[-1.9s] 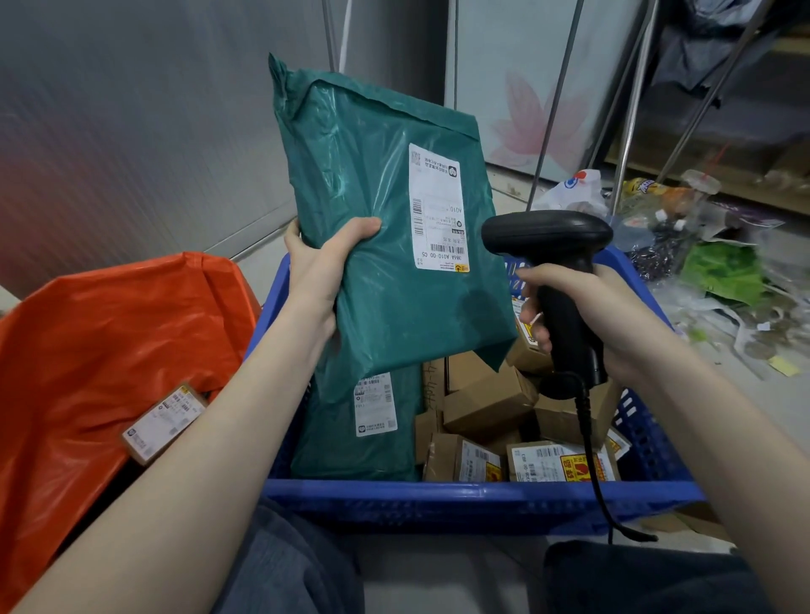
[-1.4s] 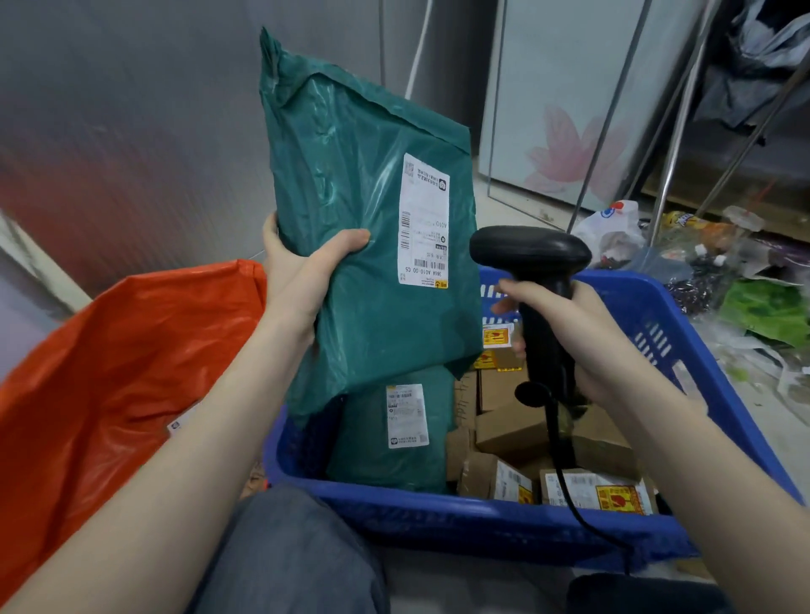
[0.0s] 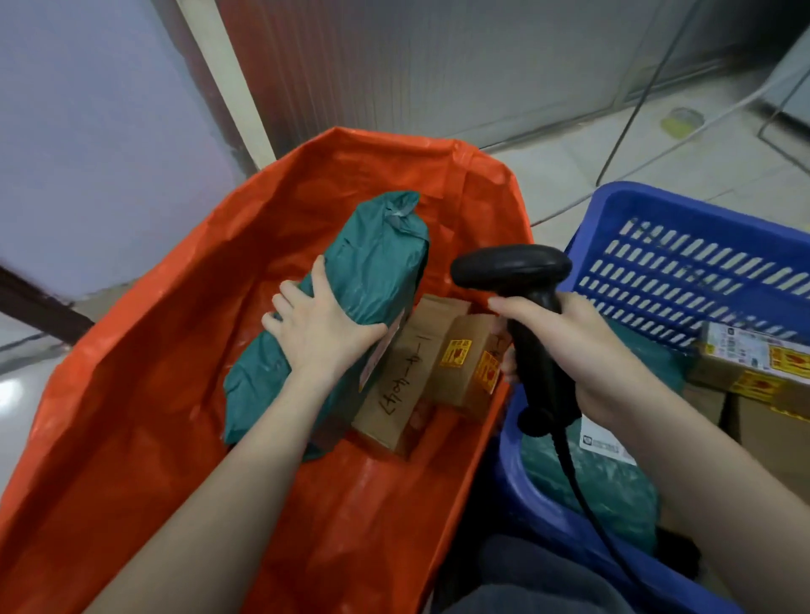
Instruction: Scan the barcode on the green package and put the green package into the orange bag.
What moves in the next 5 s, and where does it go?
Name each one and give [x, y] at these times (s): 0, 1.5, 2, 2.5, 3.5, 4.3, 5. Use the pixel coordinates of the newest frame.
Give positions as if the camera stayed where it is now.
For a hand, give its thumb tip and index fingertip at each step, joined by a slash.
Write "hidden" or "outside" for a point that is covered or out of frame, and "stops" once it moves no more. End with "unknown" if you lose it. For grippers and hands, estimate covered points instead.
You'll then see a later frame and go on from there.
black barcode scanner: [529, 323] outside [777, 426] [694, 429] [676, 416] [663, 408] [796, 377]
green plastic mailer package: [339, 310] [382, 347] stops
green plastic mailer package: [607, 449] [607, 449] [615, 420] [591, 413] [596, 414] [598, 413] [712, 377]
left hand: [386, 322]/[314, 255] [676, 313]/[655, 239] [613, 376]/[555, 339] [584, 381]/[527, 346] [580, 378]/[530, 342] [600, 372]/[532, 340] [686, 304]/[605, 286]
right hand: [486, 299]/[490, 322] [762, 337]/[764, 345] [740, 409]/[736, 407] [667, 414]/[666, 425] [646, 397]/[649, 412] [638, 396]/[640, 399] [757, 352]/[757, 351]

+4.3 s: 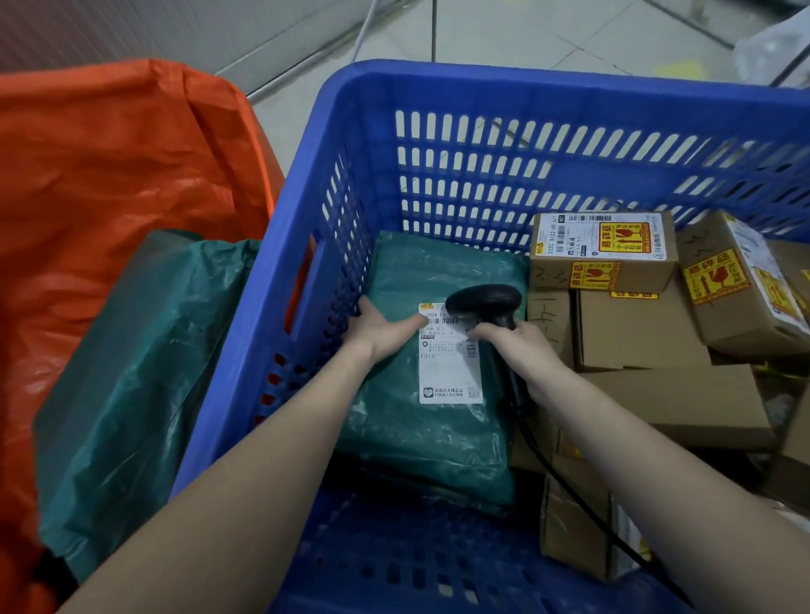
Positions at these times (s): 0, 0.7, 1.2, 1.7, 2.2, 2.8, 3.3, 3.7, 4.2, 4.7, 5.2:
black barcode scanner: [497, 335] [584, 273] hidden [299, 176] [338, 166] hidden outside [164, 316] [226, 284] hidden hidden
green plastic mailer package: [437, 361] [470, 310] hidden outside outside hidden outside outside outside stops
left hand: [430, 313]/[364, 294] [439, 217]/[369, 216] outside outside outside/[7, 352] unknown
right hand: [468, 330]/[474, 331] [535, 254]/[543, 251] unknown

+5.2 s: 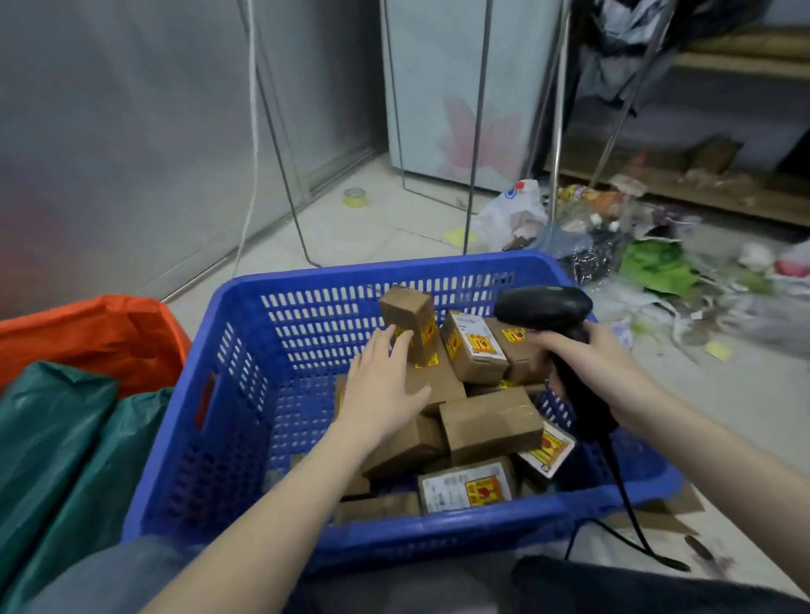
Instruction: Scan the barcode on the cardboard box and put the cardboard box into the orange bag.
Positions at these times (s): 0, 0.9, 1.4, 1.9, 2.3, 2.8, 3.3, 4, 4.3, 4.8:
black barcode scanner: [563, 344] [577, 372] [560, 298] [462, 275] [474, 282] [469, 308] [473, 309] [437, 293] [307, 299] [181, 371]
cardboard box with white label: [491, 424] [501, 419] [448, 320] [380, 313] [392, 316] [378, 290] [367, 289] [345, 269] [202, 277] [135, 432]
left hand: [432, 379]/[408, 323] [511, 437]/[497, 376] [449, 292]/[434, 302] [338, 290]/[367, 307] [382, 316]/[365, 293] [377, 302]/[344, 270] [370, 303]/[332, 270] [341, 282]/[308, 252] [180, 290]/[133, 259] [113, 437]/[67, 417]
right hand: [524, 332]/[535, 357] [549, 354]/[547, 367] [527, 273]/[525, 293] [430, 248]/[422, 261] [446, 251]/[436, 265] [430, 285]/[432, 311] [430, 283]/[437, 314] [395, 267]/[393, 270] [252, 276]/[286, 273] [136, 361]/[141, 354]

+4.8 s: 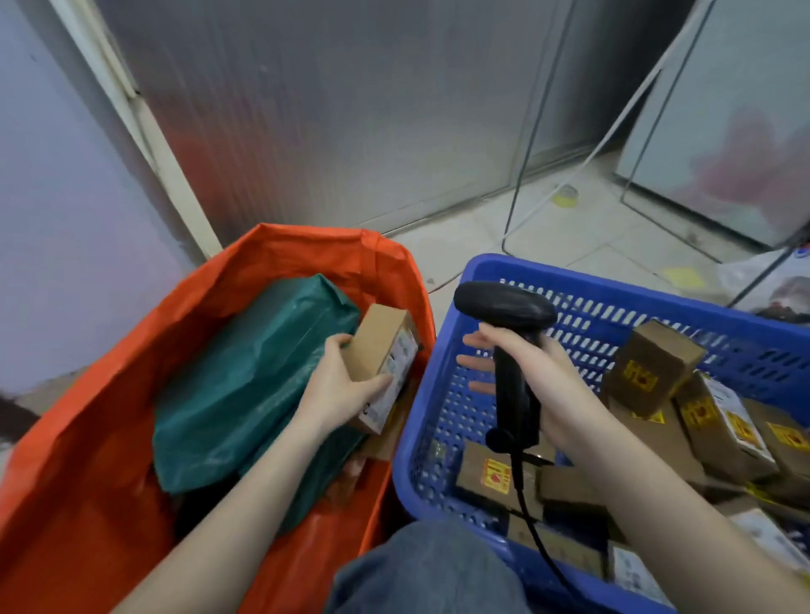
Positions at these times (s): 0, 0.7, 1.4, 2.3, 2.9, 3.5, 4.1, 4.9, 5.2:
black barcode scanner: [513, 352] [784, 359] outside outside outside outside outside outside outside
cardboard box with label and fragile stickers: [651, 367] [651, 367] [664, 365] outside outside [780, 325] [755, 310] [695, 369] [684, 370]
left hand: [392, 373]/[352, 336] [604, 306]/[577, 250] [715, 386]/[650, 325] outside/[788, 241] [776, 407]/[789, 278] [808, 334]/[713, 260] outside/[705, 239] [791, 306]/[690, 285] [750, 294]/[677, 295]
right hand: [476, 325]/[473, 318] [738, 317]/[709, 328] outside outside outside outside outside outside outside

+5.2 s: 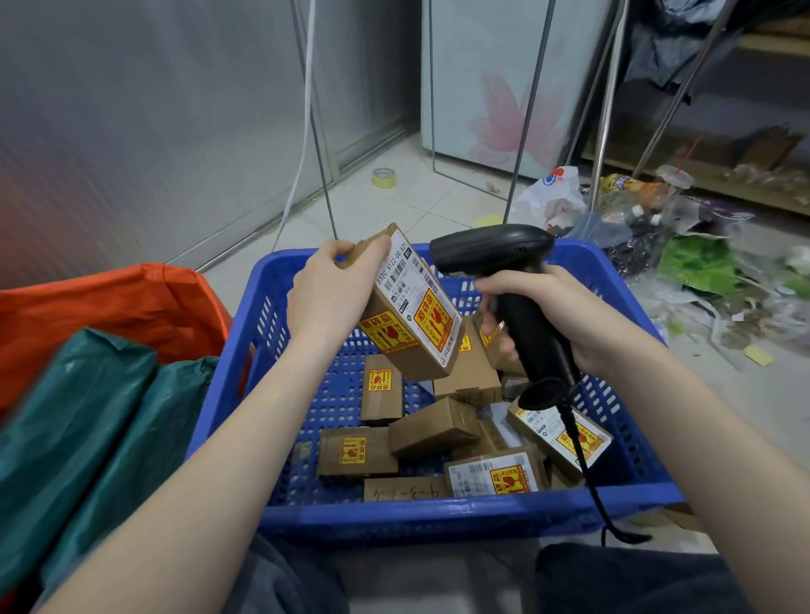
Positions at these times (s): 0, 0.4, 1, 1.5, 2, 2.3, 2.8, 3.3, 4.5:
black barcode scanner: [516, 297] [509, 306] [512, 308] [522, 305] [523, 297] [516, 279] [335, 278] [190, 369] [606, 310]
cardboard box with label and fragile stickers: [405, 304] [405, 336] [403, 345] [401, 351] [404, 348] [394, 320] [83, 289] [115, 427] hidden
left hand: [385, 231]/[366, 246] [380, 253]/[361, 295] [386, 257]/[362, 299] [390, 261]/[368, 301] [391, 261]/[371, 304] [384, 246]/[368, 262] [146, 273]/[62, 223] [125, 450]/[89, 431] [495, 305]/[461, 293]
right hand: [467, 287]/[477, 309] [458, 295]/[473, 321] [464, 306]/[484, 326] [472, 305]/[492, 321] [476, 284]/[484, 299] [470, 259]/[472, 269] [285, 256]/[302, 270] [144, 361]/[155, 371] [574, 300]/[576, 310]

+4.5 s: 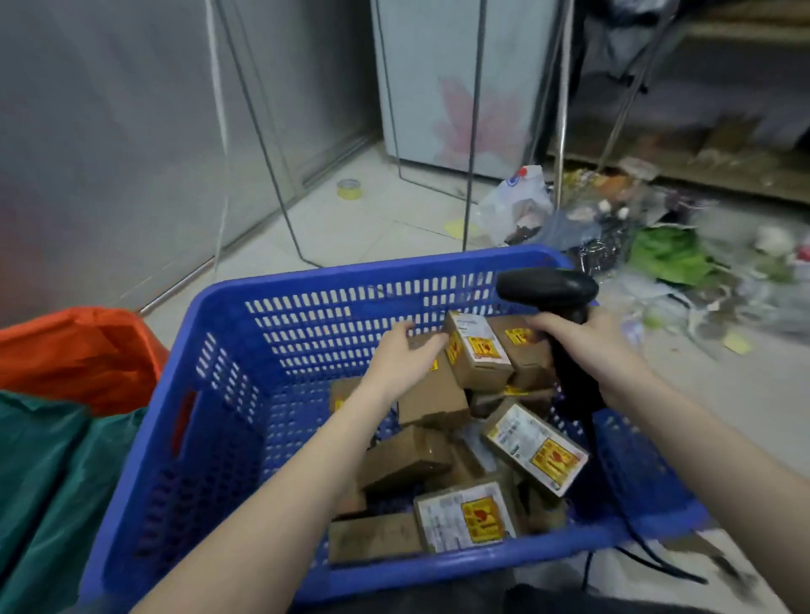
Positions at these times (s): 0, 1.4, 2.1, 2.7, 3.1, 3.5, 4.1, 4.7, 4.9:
black barcode scanner: [561, 329] [550, 258] [471, 315] [464, 318] [468, 319] [459, 321] [258, 350] [164, 357] [190, 354]
cardboard box with fragile stickers marked 3-2: [478, 351] [408, 235] [336, 308] [322, 305] [313, 306] [304, 301] outside outside [5, 363]
left hand: [446, 330]/[412, 316] [444, 310]/[406, 263] [342, 299]/[313, 265] [339, 295]/[295, 265] [332, 291]/[289, 266] [325, 285]/[283, 259] [40, 322]/outside [54, 342]/outside [89, 348]/[29, 362]
right hand: [526, 320]/[529, 331] [499, 229]/[509, 237] [421, 287]/[429, 292] [408, 296]/[420, 314] [409, 298]/[425, 314] [405, 298]/[412, 314] [190, 327]/[217, 348] [121, 349]/[135, 362] [149, 345]/[161, 356]

